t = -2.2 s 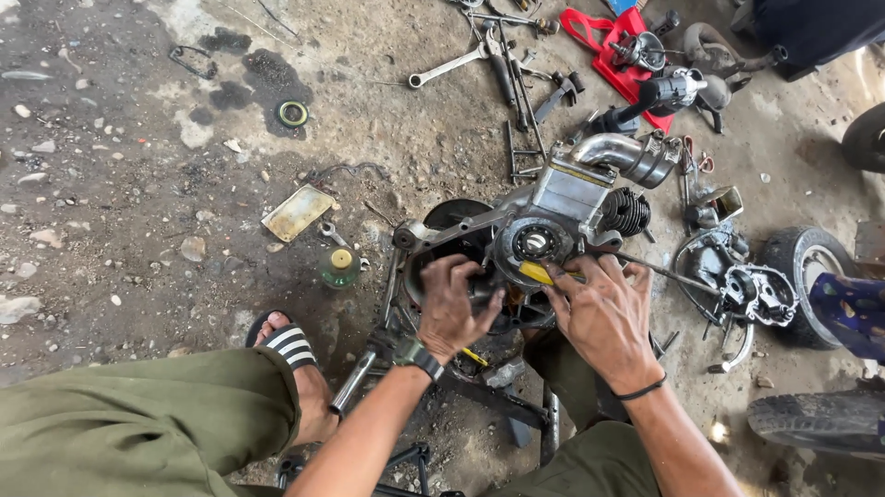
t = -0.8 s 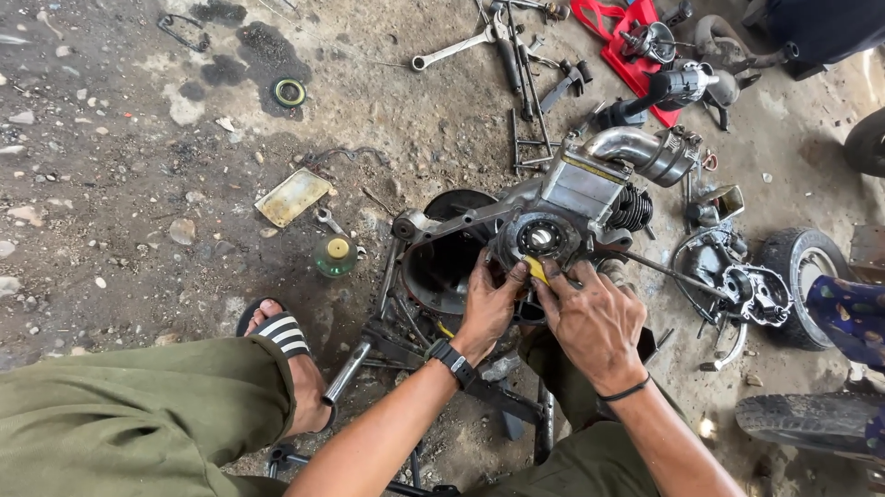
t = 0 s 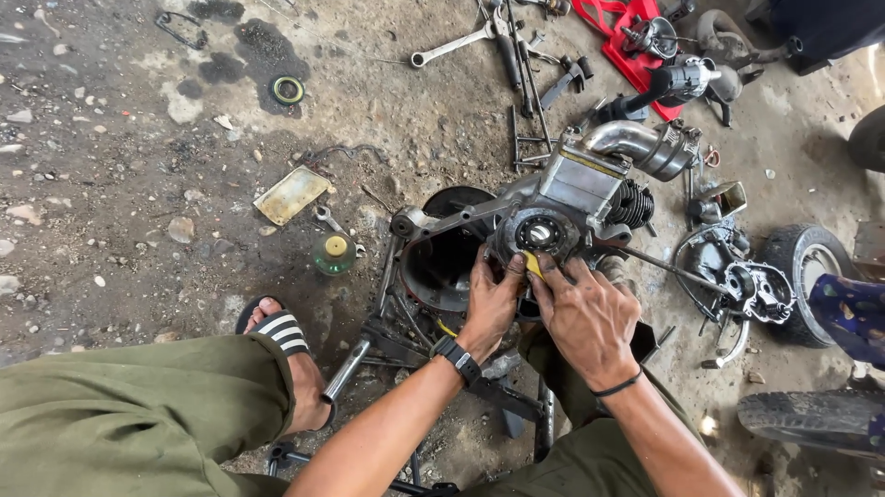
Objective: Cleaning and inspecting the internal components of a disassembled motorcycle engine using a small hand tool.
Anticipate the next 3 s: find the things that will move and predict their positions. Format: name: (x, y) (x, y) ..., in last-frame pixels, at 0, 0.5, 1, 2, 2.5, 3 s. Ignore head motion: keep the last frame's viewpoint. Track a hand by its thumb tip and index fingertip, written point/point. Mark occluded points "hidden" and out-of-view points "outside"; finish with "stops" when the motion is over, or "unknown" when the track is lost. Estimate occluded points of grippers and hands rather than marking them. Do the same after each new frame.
left hand: (508, 263)/(503, 256) (514, 259)/(510, 249) (518, 252)/(516, 243) (514, 259)/(511, 250) (513, 262)/(510, 256) (519, 256)/(517, 251)

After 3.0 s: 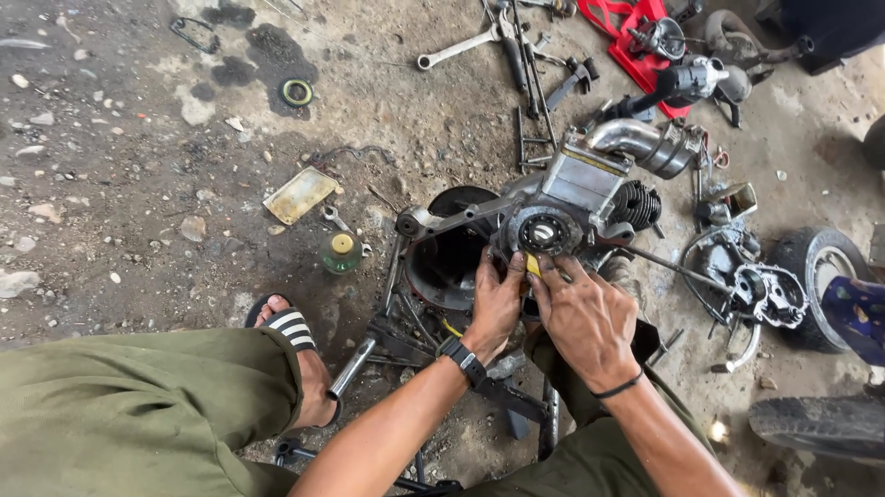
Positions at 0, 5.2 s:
yellow utility knife with black grip: (536, 273) (612, 295)
left hand: (521, 254)/(519, 250) outside
right hand: (533, 278)/(541, 269) (595, 293)/(597, 287)

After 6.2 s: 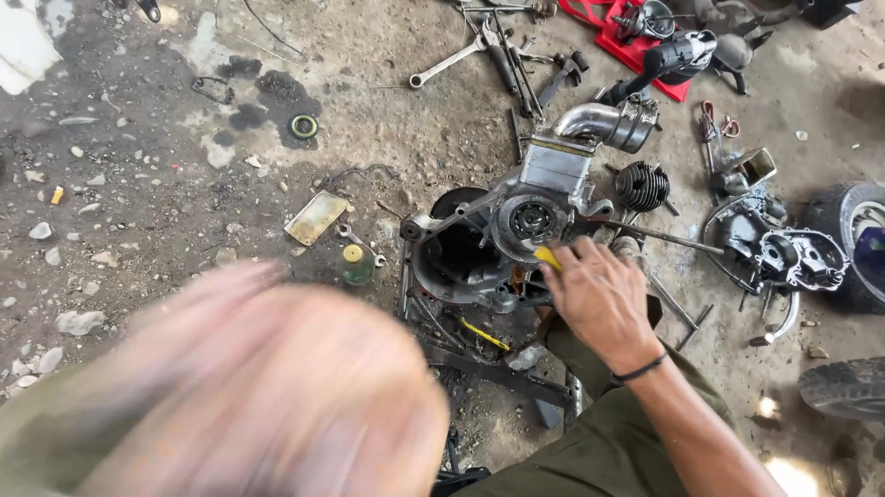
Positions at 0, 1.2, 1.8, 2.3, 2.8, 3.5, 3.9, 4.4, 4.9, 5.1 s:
yellow utility knife with black grip: (553, 261) (514, 243) (527, 251) (584, 248) (587, 253) (530, 263) (535, 258) (550, 251) (543, 251) (538, 251)
right hand: (546, 267)/(558, 262) (509, 242)/(520, 240) (532, 266)/(535, 236) (583, 265)/(601, 242) (586, 268)/(596, 240) (534, 274)/(539, 271) (534, 267)/(542, 263) (549, 263)/(551, 252) (537, 257)/(540, 246) (531, 257)/(536, 251)

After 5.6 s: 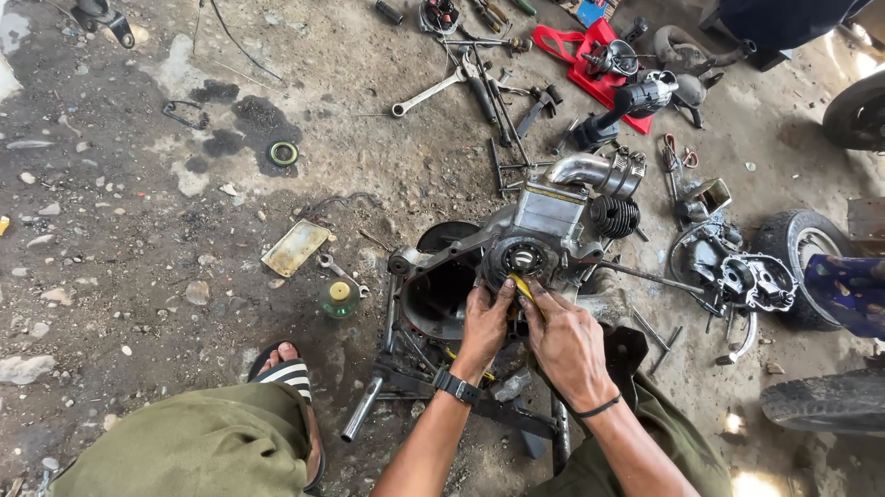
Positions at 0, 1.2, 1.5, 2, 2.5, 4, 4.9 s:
left hand: (512, 280)/(514, 275) (514, 289)/(517, 277) (501, 289)/(509, 288) (498, 283)/(507, 284) (503, 271)/(509, 272) (501, 284)/(508, 277) (495, 286)/(501, 279)
right hand: (528, 298)/(528, 285) (544, 307)/(539, 295) (539, 309)/(535, 297) (527, 306)/(527, 300) (526, 303)/(523, 294) stops

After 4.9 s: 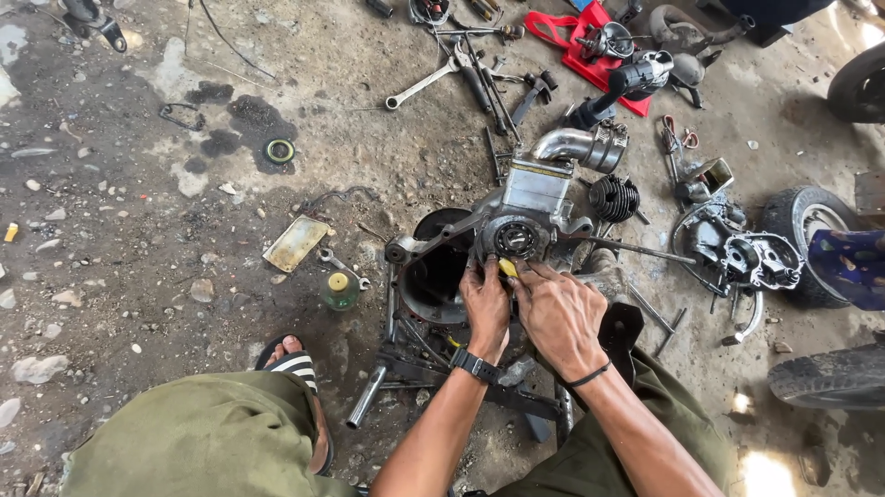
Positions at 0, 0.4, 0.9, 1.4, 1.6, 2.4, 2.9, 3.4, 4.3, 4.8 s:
yellow utility knife with black grip: (514, 275) (516, 279) (513, 275) (512, 274) (513, 276) (511, 274) (513, 271) (546, 265) (553, 264) (537, 253)
left hand: (490, 271)/(495, 264) (495, 262)/(501, 255) (489, 269)/(494, 264) (495, 263)/(498, 253) (496, 265)/(501, 256) (499, 263)/(507, 261) (488, 269)/(494, 264) (489, 267)/(494, 255) (476, 257)/(465, 241) (481, 226)/(474, 234)
right hand: (515, 280)/(515, 273) (517, 287)/(520, 284) (516, 283)/(518, 281) (513, 280)/(518, 281) (517, 286)/(518, 280) (516, 285)/(516, 277) (514, 280)/(515, 271) (544, 273)/(546, 265) (552, 270)/(549, 272) (537, 258)/(535, 268)

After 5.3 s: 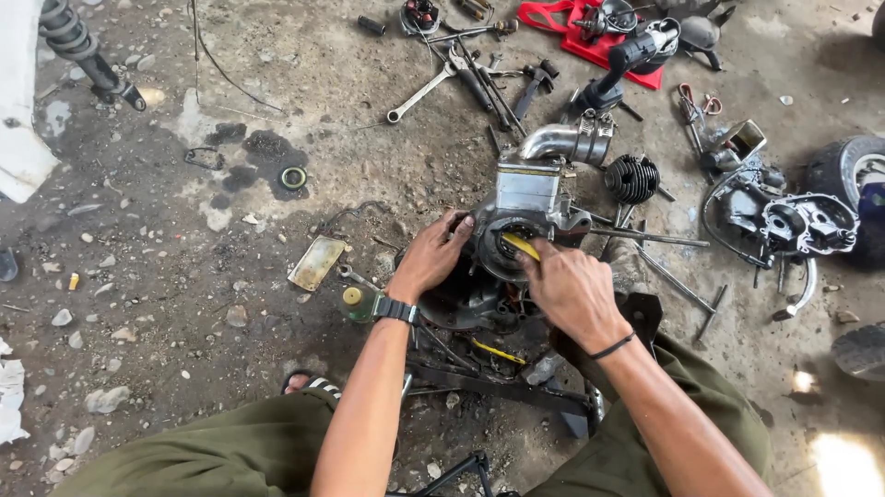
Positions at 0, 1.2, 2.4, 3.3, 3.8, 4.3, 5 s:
yellow utility knife with black grip: (528, 250) (520, 264) (520, 261) (516, 263) (515, 265) (518, 260) (539, 265)
right hand: (525, 259)/(536, 261) (522, 275)/(521, 262) (518, 268)/(522, 262) (516, 273)/(519, 267) (516, 274)/(519, 268) (519, 270)/(521, 262) (540, 274)/(543, 263)

